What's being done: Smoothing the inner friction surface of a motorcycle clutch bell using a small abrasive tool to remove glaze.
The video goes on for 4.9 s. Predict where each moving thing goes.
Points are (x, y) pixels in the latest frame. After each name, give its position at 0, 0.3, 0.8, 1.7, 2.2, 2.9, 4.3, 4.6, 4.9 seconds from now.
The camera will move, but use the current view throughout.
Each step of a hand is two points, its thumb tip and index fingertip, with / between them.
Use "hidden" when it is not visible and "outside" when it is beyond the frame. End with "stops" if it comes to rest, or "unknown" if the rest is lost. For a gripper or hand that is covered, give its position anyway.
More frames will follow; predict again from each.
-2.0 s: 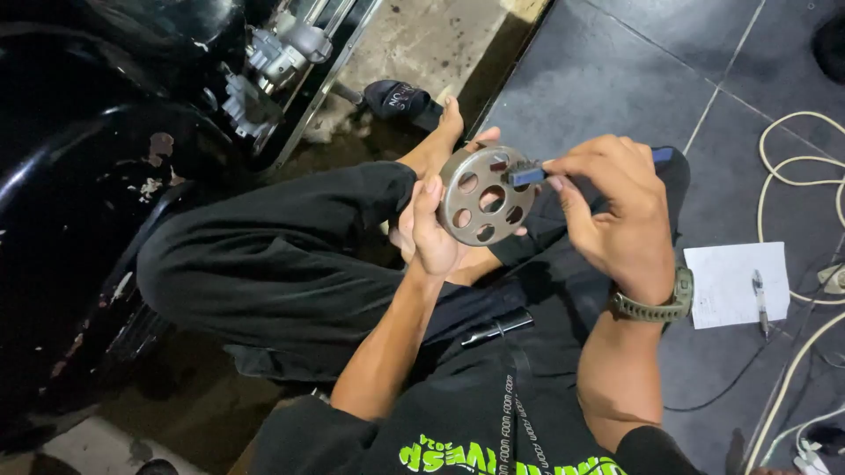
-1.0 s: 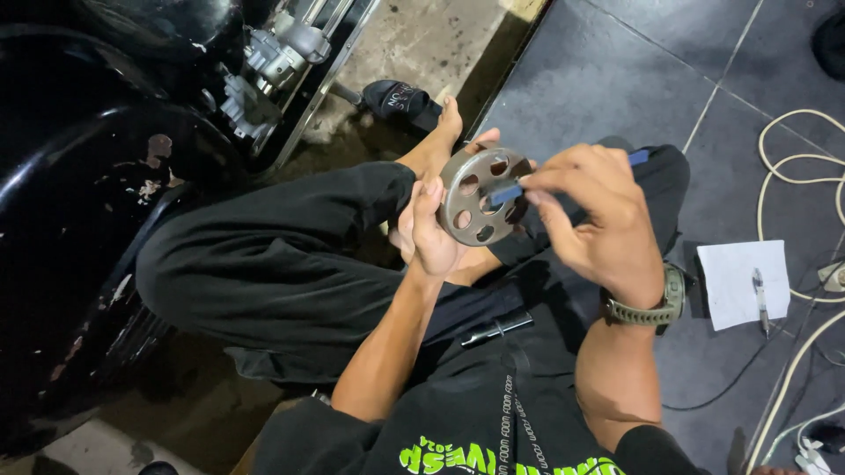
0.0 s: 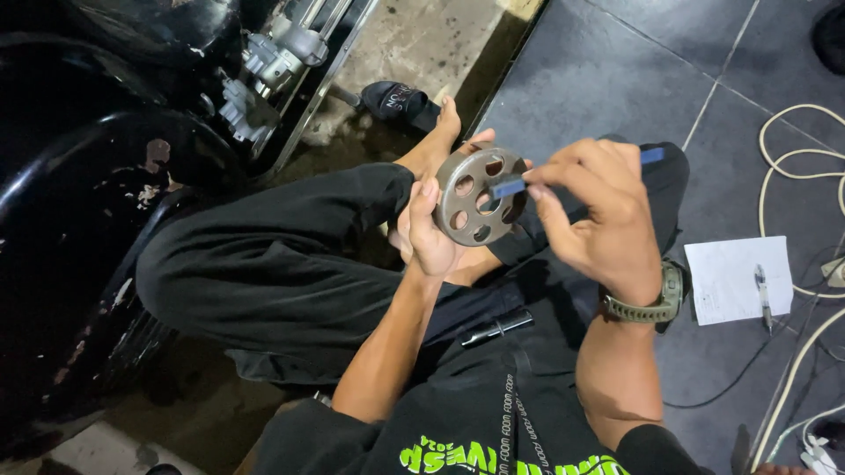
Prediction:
small blue wire brush: (576, 173) (578, 172) (576, 173) (536, 209) (536, 211) (530, 201) (546, 201) (551, 199) (579, 196)
left hand: (421, 180)/(469, 138) (421, 181)/(470, 142) (419, 175)/(472, 129) (415, 193)/(451, 137) (421, 194)/(462, 141) (436, 208)/(487, 146) (424, 213)/(472, 159) (437, 193)/(472, 162) (452, 209)/(499, 153)
right hand: (529, 183)/(526, 181) (532, 181)/(528, 178) (545, 170)/(534, 164) (526, 184)/(533, 191) (522, 195)/(533, 200) (529, 185)/(538, 196) (534, 188)/(546, 178) (534, 192)/(542, 161) (547, 181)/(538, 163)

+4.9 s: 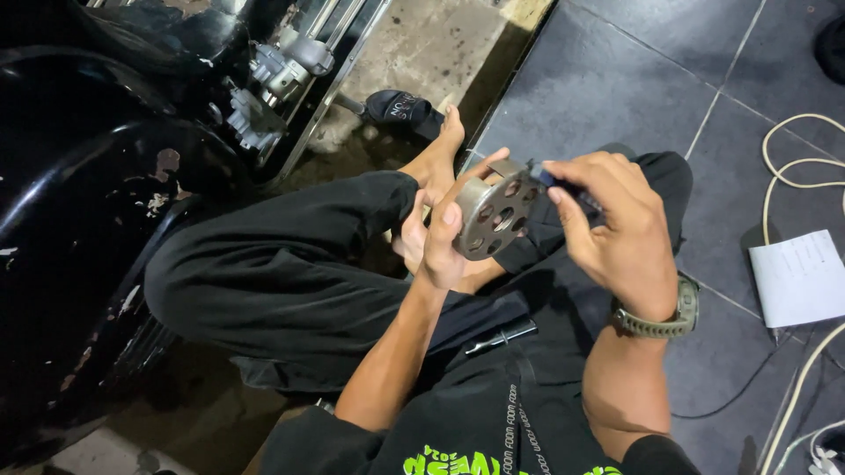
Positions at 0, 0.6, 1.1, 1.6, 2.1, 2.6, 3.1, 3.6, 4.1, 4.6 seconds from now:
small blue wire brush: (584, 199) (585, 176) (570, 175) (556, 167) (564, 158) (540, 159) (548, 154) (572, 151) (574, 152) (561, 163)
left hand: (455, 211)/(503, 156) (460, 212)/(504, 151) (459, 208)/(503, 151) (461, 208)/(504, 150) (465, 205)/(506, 156) (469, 198)/(509, 151) (467, 197)/(504, 152) (480, 199)/(517, 158) (471, 197)/(519, 155) (481, 195)/(525, 162)
right hand: (551, 183)/(542, 166) (560, 174)/(543, 170) (556, 172)/(529, 173) (537, 179)/(525, 170) (546, 173)/(532, 162) (513, 191)/(494, 183) (515, 194)/(497, 186) (537, 176)/(515, 172) (534, 178)/(515, 173) (525, 197)/(504, 194)

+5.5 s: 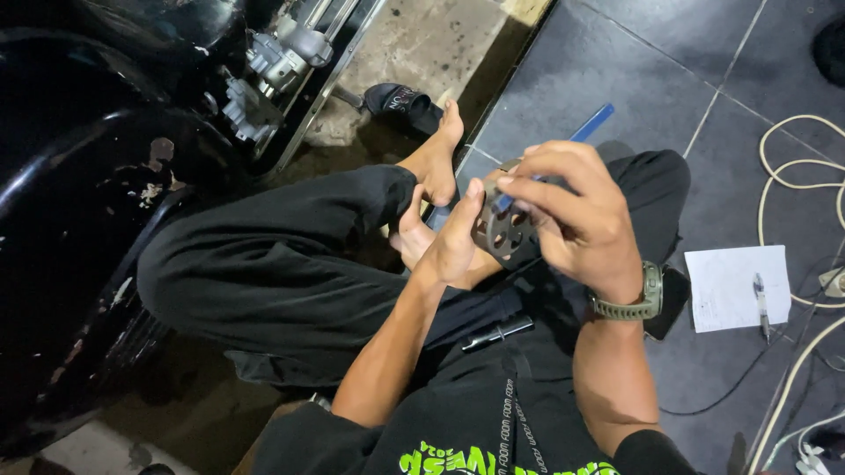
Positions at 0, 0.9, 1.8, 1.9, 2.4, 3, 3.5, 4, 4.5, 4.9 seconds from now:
metal clutch bell with holes: (503, 219) (498, 205) (493, 196) (489, 191) (490, 200) (479, 179) (470, 175) (459, 176) (451, 182) (450, 182)
small blue wire brush: (554, 157) (552, 171) (544, 185) (538, 197) (538, 196) (533, 221) (526, 216) (534, 218) (562, 209) (563, 207)
left hand: (479, 177)/(526, 174) (465, 174)/(489, 146) (457, 175)/(453, 123) (449, 177)/(462, 134) (459, 179)/(453, 119) (433, 168)/(452, 117) (405, 167)/(457, 119) (394, 172)/(447, 113) (381, 177)/(447, 114) (374, 175)/(452, 116)
right hand: (517, 192)/(503, 187) (513, 188)/(504, 176) (515, 186)/(505, 180) (508, 201)/(499, 205) (507, 192)/(498, 189) (498, 219)/(484, 224) (488, 218)/(476, 225) (495, 227)/(483, 234) (524, 219)/(512, 226) (523, 219)/(509, 224)

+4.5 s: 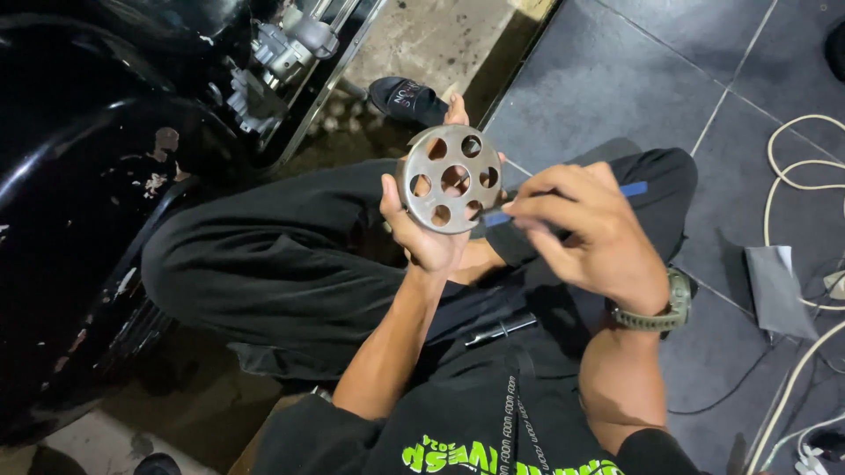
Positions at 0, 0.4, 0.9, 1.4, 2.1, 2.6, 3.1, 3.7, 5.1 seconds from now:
metal clutch bell with holes: (450, 178) (450, 178) (451, 180) (455, 185) (456, 188) (454, 187) (459, 190) (465, 194) (470, 197)
small blue wire brush: (562, 205) (563, 203) (564, 200) (566, 208) (568, 213) (558, 219) (547, 227) (568, 196) (595, 173)
left hand: (380, 173)/(446, 109) (373, 171)/(451, 111) (381, 178)/(458, 122) (386, 179)/(453, 124) (386, 183)/(461, 127) (388, 185)/(466, 129) (392, 190)/(464, 130) (398, 192)/(461, 133) (400, 192)/(466, 135)
right hand: (524, 215)/(512, 222) (523, 214)/(509, 220) (529, 228)/(512, 208) (528, 235)/(510, 213) (525, 218)/(517, 199) (519, 229)/(511, 209) (510, 235)/(504, 214) (527, 208)/(517, 190) (556, 206)/(537, 179)

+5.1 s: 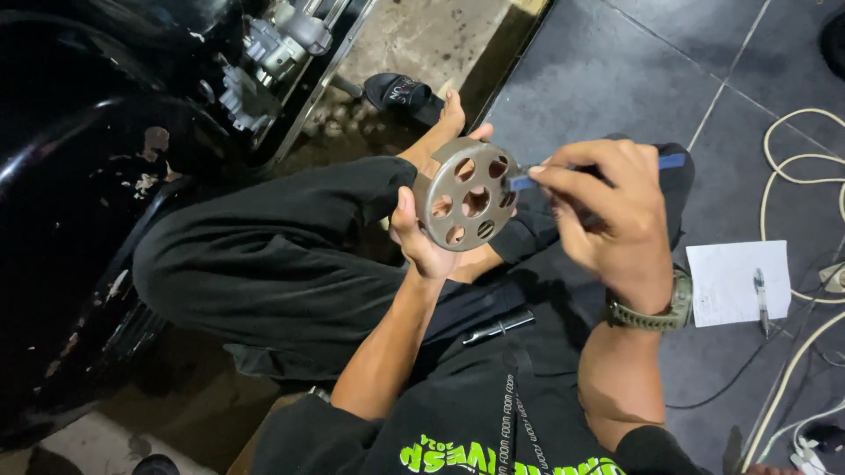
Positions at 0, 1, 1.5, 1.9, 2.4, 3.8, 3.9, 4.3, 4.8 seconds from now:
metal clutch bell with holes: (469, 195) (467, 196) (464, 198) (471, 202) (490, 207) (492, 204) (492, 206) (487, 202) (479, 200)
small blue wire brush: (594, 172) (573, 181) (606, 169) (563, 199) (611, 175) (604, 167) (597, 174) (608, 165) (539, 197)
left hand: (398, 191)/(464, 133) (400, 193)/(468, 141) (394, 190)/(463, 126) (410, 189)/(484, 144) (433, 187)/(496, 161) (429, 186)/(448, 187) (436, 180)/(487, 160) (431, 176)/(510, 154) (436, 206)/(483, 142)
right hand: (555, 205)/(536, 177) (536, 218)/(515, 194) (568, 195)/(553, 163) (521, 225)/(508, 201) (572, 196)/(555, 166) (565, 197)/(544, 171) (556, 212)/(533, 184) (585, 174)/(576, 149) (521, 193)/(522, 170)

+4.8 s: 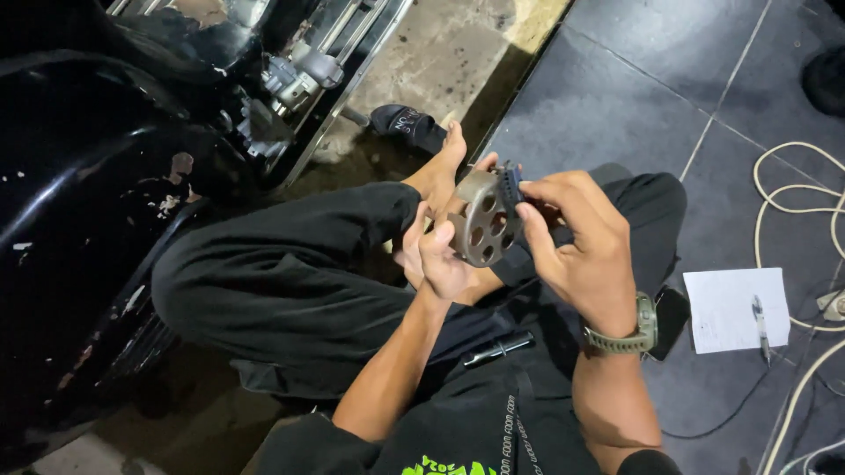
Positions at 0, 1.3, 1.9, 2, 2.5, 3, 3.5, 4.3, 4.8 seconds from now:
metal clutch bell with holes: (483, 219) (498, 219) (504, 221) (504, 220) (494, 219) (496, 223) stops
small blue wire brush: (541, 216) (618, 175) (609, 181) (588, 189) (588, 184) (625, 176) (621, 177) (609, 179) (598, 182)
left hand: (443, 224)/(487, 164) (440, 197)/(507, 161) (453, 206)/(500, 175) (453, 198)/(499, 176) (438, 199)/(485, 173) (446, 203)/(499, 180) (443, 201)/(499, 176) (452, 204)/(496, 188) (456, 216)/(494, 179)
right hand: (524, 212)/(525, 191) (601, 184)/(603, 163) (567, 202)/(570, 194) (555, 217)/(551, 208) (554, 208)/(553, 201) (583, 195)/(582, 182) (583, 195)/(582, 182) (573, 204)/(567, 194) (564, 210)/(558, 197)

